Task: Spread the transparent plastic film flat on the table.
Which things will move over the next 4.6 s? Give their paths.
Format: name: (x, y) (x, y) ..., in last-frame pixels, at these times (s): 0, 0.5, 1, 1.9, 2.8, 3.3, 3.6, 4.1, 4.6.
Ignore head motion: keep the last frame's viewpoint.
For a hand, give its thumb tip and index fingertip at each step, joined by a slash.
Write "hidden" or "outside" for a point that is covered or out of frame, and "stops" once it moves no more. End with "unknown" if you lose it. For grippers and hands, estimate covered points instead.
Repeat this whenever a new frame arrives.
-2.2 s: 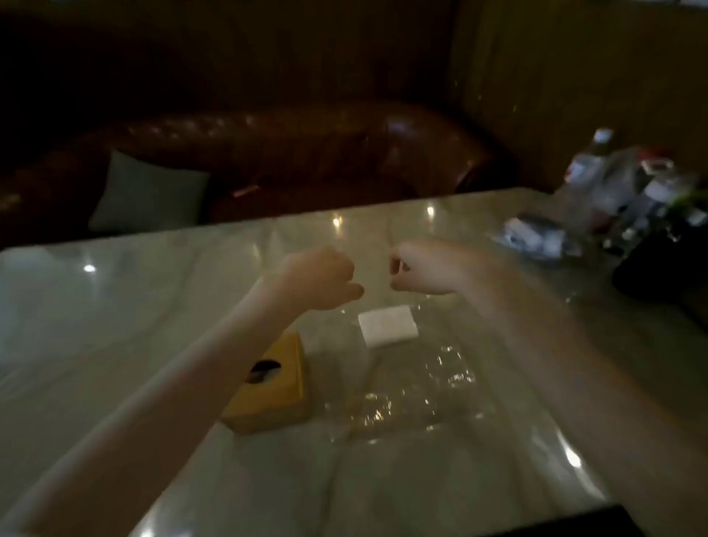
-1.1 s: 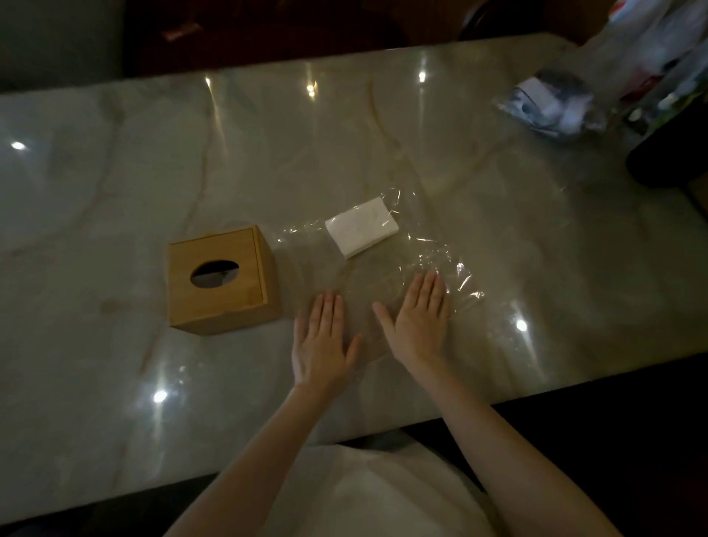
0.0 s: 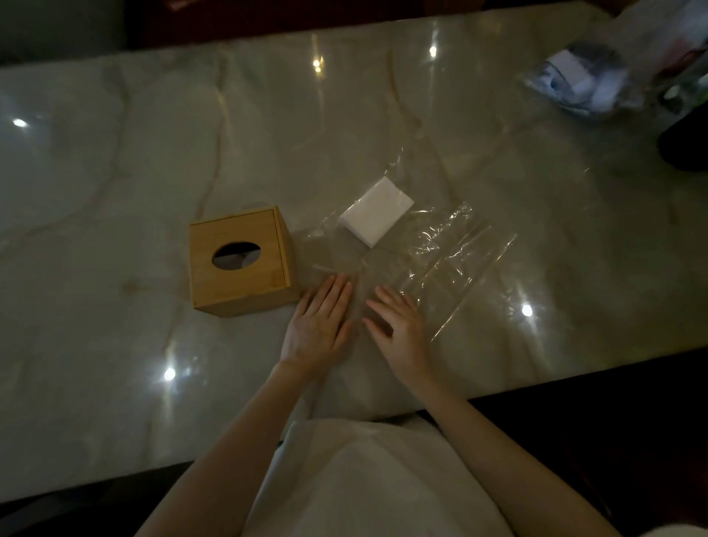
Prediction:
transparent plastic film: (404, 258) (406, 248) (401, 257) (430, 254) (426, 246) (429, 247) (432, 251) (442, 261) (449, 278)
left hand: (351, 317)/(347, 283) (350, 317)/(346, 284) (349, 318)/(346, 284) (412, 274)/(397, 243) (436, 271)/(416, 234) (437, 264)/(416, 232) (435, 267)/(416, 235) (432, 268)/(416, 236) (433, 275)/(415, 237)
right hand: (365, 321)/(368, 304) (380, 301)/(377, 290) (463, 300)/(459, 294) (467, 326)/(472, 314) (430, 243)/(430, 254) (437, 249)/(440, 249) (468, 256)/(467, 257) (522, 314)/(520, 315) (531, 349)/(544, 351)

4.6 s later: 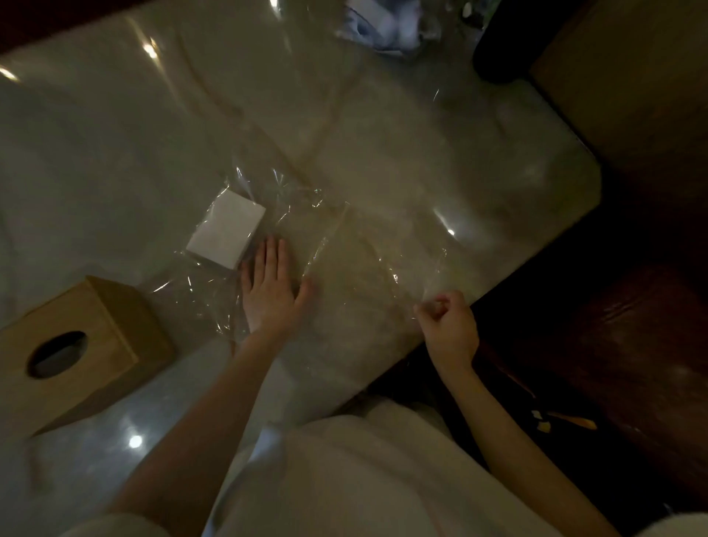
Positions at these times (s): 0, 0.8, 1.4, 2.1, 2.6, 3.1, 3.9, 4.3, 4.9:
transparent plastic film: (321, 271) (299, 260) (269, 264) (268, 265) (264, 254) (254, 243) (261, 270) (266, 268) (276, 267)
white tissue stack: (226, 228) (224, 208) (229, 185) (231, 182) (231, 182) (221, 164) (251, 239) (253, 238) (260, 234)
left hand: (306, 274)/(277, 240) (286, 284)/(269, 239) (262, 300)/(214, 275) (152, 234)/(123, 225) (158, 220)/(158, 219) (120, 199)/(122, 200) (114, 211)/(132, 209) (174, 250)/(180, 258) (154, 242)/(164, 242)
right hand: (419, 305)/(431, 302) (332, 268)/(312, 229) (311, 272)/(304, 229) (309, 173)/(312, 160) (284, 164)/(283, 162) (287, 131)/(284, 133) (288, 146)/(286, 148) (316, 200)/(312, 198) (319, 165)/(316, 164)

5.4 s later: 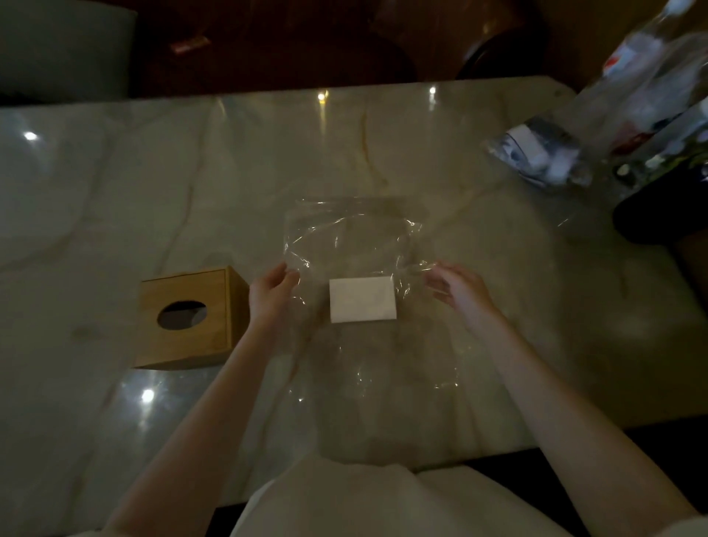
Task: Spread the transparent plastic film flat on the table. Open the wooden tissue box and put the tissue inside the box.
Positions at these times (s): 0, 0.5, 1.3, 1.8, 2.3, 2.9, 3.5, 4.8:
transparent plastic film: (363, 327) (360, 325) (362, 288) (353, 280) (336, 266) stops
white tissue stack: (363, 299) (360, 293) (366, 321) (349, 318) stops
wooden tissue box: (190, 318) (190, 318) (190, 318) (190, 318) (190, 318) (196, 319) (190, 319) (200, 301)
left hand: (297, 272)/(290, 265) (295, 291)/(301, 297) (294, 330)/(292, 322) (281, 328)/(275, 314) (215, 309)/(211, 286) (163, 360)/(135, 301) (133, 349)/(139, 292) (140, 283)/(136, 264)
right hand: (431, 267)/(431, 265) (421, 282)/(415, 282) (429, 323)/(427, 323) (430, 308)/(435, 300) (305, 282)/(308, 275) (203, 355)/(208, 297) (190, 340)/(208, 297) (225, 277)/(232, 267)

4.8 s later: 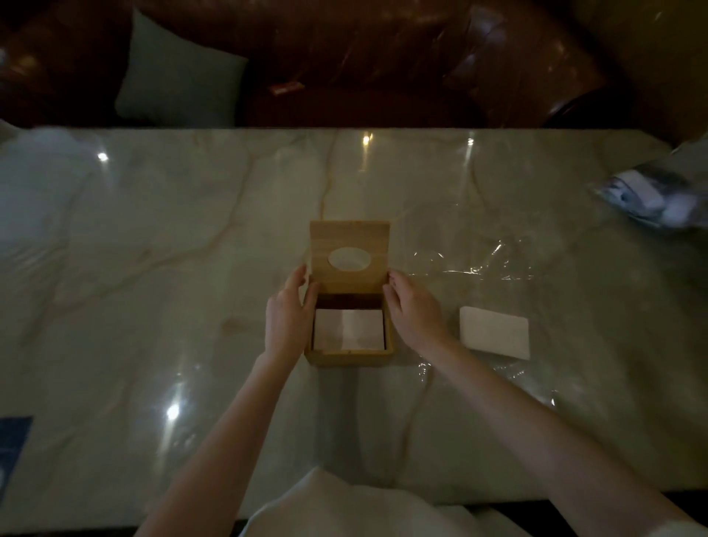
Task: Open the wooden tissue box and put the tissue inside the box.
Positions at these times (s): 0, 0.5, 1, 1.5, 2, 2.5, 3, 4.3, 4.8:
white tissue stack: (494, 332) (494, 332) (494, 332) (494, 332) (495, 332) (499, 339) (492, 407) (371, 395) (364, 395)
left hand: (314, 281)/(305, 265) (446, 329)/(443, 305) (446, 367)/(441, 329) (447, 370)/(436, 328) (450, 371)/(437, 329) (455, 367)/(435, 328) (475, 392)/(434, 343) (357, 405)/(354, 378) (344, 411)/(347, 378)
right hand: (387, 283)/(387, 275) (502, 309)/(502, 283) (532, 393)/(536, 369) (534, 359)/(547, 335) (487, 333)/(510, 334) (490, 345)/(502, 342) (490, 399)/(484, 386) (381, 409)/(382, 376) (384, 409)/(380, 373)

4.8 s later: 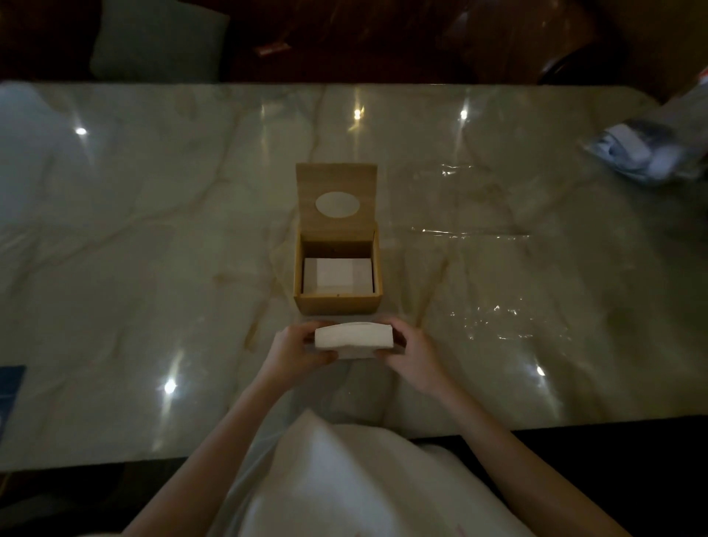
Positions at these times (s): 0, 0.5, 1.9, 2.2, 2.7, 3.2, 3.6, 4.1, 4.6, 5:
white tissue stack: (354, 337) (338, 283) (338, 272) (340, 274) (338, 273) (340, 272) (337, 271) (337, 265) stops
left hand: (335, 354)/(338, 324) (318, 287)/(320, 271) (319, 273)/(311, 242) (325, 271)/(312, 245) (325, 245)/(310, 259) (318, 260)/(306, 250) (311, 256)/(305, 237) (283, 289)/(274, 263) stops
right hand: (374, 352)/(370, 319) (361, 286)/(363, 266) (356, 272)/(366, 249) (352, 267)/(366, 251) (340, 254)/(366, 261) (352, 260)/(365, 245) (359, 258)/(367, 240) (358, 210)/(359, 150) (352, 212)/(360, 174) (362, 253)/(361, 240)

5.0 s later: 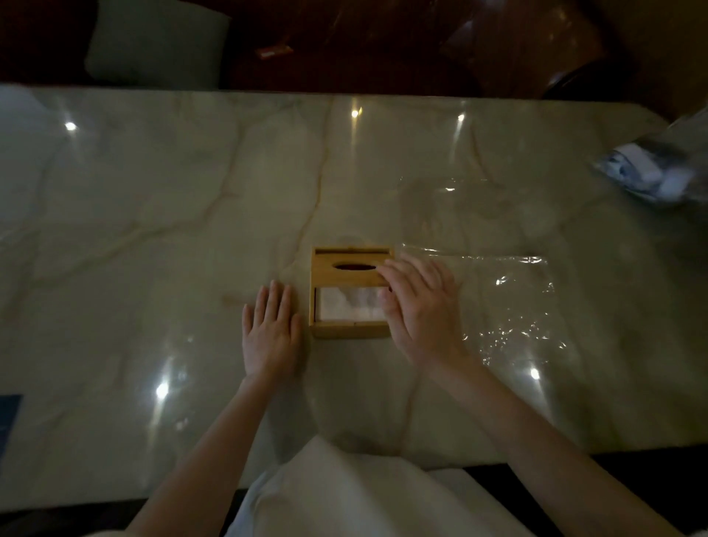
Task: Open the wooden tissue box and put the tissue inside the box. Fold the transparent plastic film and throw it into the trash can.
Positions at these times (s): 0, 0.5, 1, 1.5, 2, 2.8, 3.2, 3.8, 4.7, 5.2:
transparent plastic film: (481, 269) (481, 269) (481, 269) (481, 269) (476, 263) (498, 281) (560, 232) (510, 266) (482, 280) (403, 296)
left hand: (295, 313)/(284, 284) (296, 313)/(285, 285) (311, 249)/(308, 261) (452, 212)/(446, 210) (435, 263)/(432, 238) (498, 264)/(492, 272) (455, 166)/(497, 214) (453, 225)/(465, 221) (411, 223)/(414, 231) (346, 292)/(359, 289)
right hand: (383, 285)/(380, 268) (375, 327)/(376, 294) (382, 274)/(378, 276) (525, 216)/(514, 215) (520, 276)/(519, 241) (508, 269)/(502, 265) (594, 212)/(593, 209) (569, 228)/(563, 223) (549, 223)/(548, 221) (446, 248)/(441, 259)

